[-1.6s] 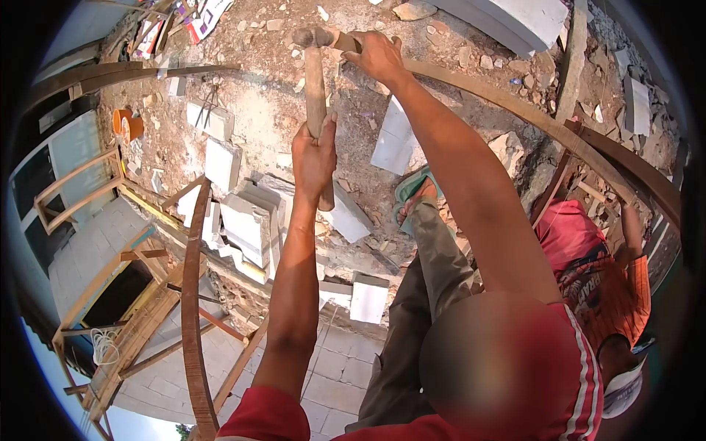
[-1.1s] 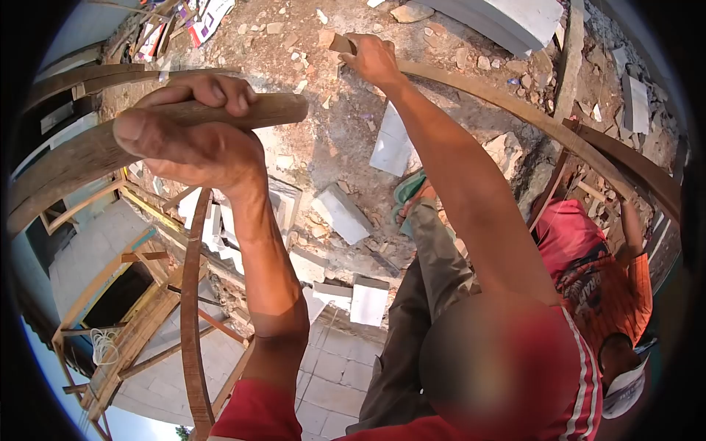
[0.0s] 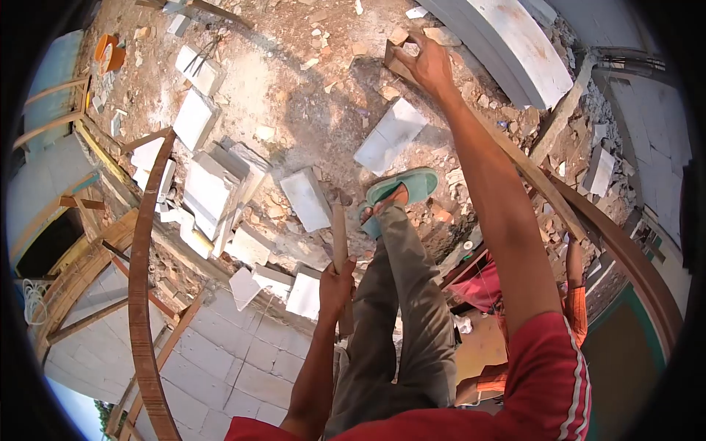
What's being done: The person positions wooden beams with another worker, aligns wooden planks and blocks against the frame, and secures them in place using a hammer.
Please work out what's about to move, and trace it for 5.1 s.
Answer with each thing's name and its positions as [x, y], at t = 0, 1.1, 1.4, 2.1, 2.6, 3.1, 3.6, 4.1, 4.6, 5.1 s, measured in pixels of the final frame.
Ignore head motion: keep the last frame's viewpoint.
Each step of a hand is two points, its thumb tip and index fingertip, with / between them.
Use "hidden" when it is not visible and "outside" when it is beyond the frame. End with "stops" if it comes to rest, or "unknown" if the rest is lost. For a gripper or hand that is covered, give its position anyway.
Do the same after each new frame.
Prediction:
wooden-handled hammer: [340, 248] [371, 88] [370, 85] [337, 79] [94, 376] [80, 371] [305, 86] [356, 77] [361, 82] [360, 96]
left hand: [353, 257]/[350, 270] [379, 116]/[362, 115] [374, 106]/[358, 104] [361, 122]/[346, 97] [167, 299]/[176, 177] [159, 337]/[181, 189] [329, 121]/[323, 112] [365, 93]/[348, 98] [364, 97]/[351, 99] [354, 100]/[344, 100]
right hand: [393, 50]/[407, 34] [393, 55]/[397, 37] [390, 54]/[399, 38] [388, 53]/[398, 43] [387, 52]/[398, 42] [387, 56]/[401, 41] [389, 53]/[401, 43] [389, 55]/[404, 41] [388, 61]/[401, 49] [391, 59]/[400, 47]

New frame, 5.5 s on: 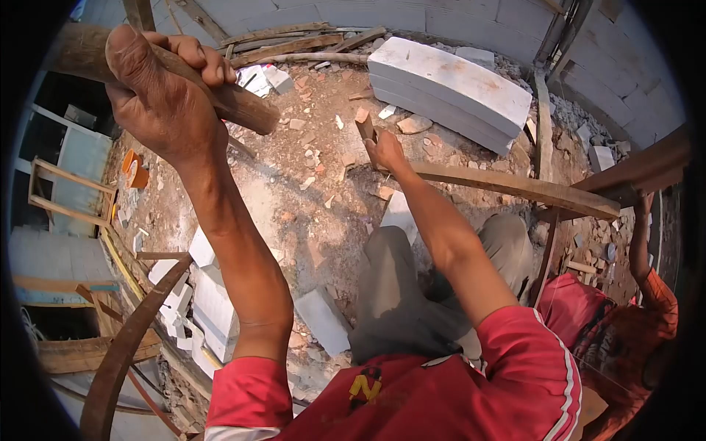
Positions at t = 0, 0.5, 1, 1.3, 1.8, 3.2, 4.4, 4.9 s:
wooden-handled hammer: [88, 52] [159, 30] [264, 77] [311, 135] [120, 84] [332, 151] [337, 160] [196, 108]
left hand: [157, 50]/[206, 57] [220, 37]/[242, 62] [283, 93]/[287, 119] [327, 165]/[320, 164] [248, 86]/[271, 92] [340, 162]/[332, 176] [341, 162]/[334, 173] [257, 118]/[275, 120]
right hand: [368, 143]/[375, 134] [369, 147]/[376, 128] [369, 151]/[377, 129] [380, 158]/[388, 135] [392, 171]/[398, 151] [471, 145]/[477, 130] [481, 143]/[485, 128] [483, 142]/[489, 128]

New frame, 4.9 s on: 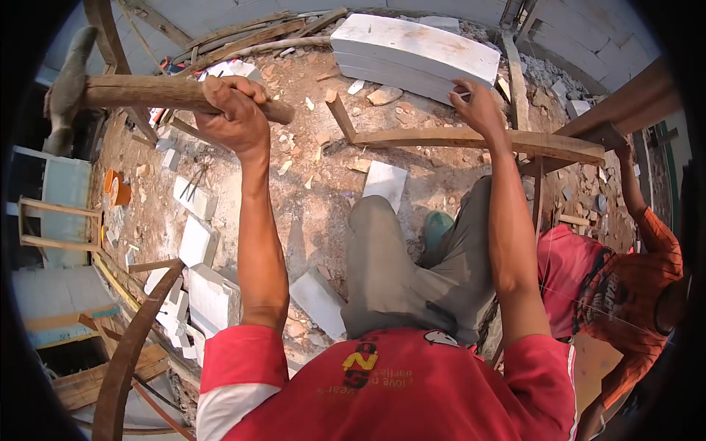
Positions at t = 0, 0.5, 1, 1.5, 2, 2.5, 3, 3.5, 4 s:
wooden-handled hammer: [160, 92] [305, 218] [312, 255] [308, 241] [308, 241] [312, 241] stops
left hand: [217, 90]/[237, 92] [316, 226]/[314, 235] [312, 271]/[305, 258] [306, 242]/[294, 238] [312, 237]/[299, 232] [317, 238]/[303, 234] [321, 238]/[306, 235] stops
right hand: [451, 95]/[456, 82] [455, 113]/[458, 98] [430, 146]/[426, 131] [427, 148]/[427, 137] [432, 148]/[432, 139] stops

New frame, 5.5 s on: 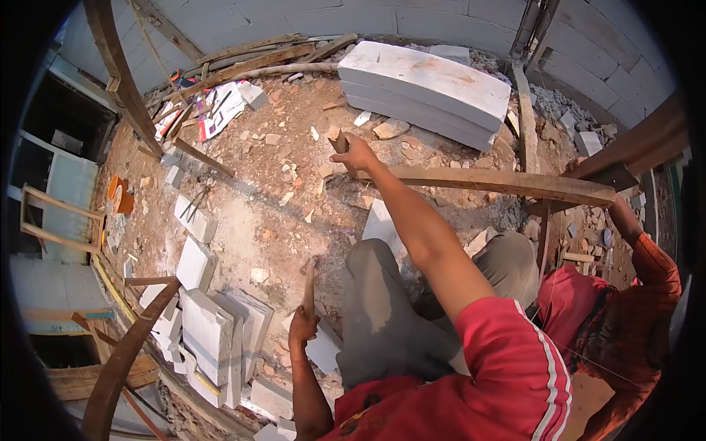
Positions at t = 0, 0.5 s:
wooden-handled hammer: [309, 298] [308, 283]
left hand: [318, 315]/[309, 309] [318, 300]/[318, 296]

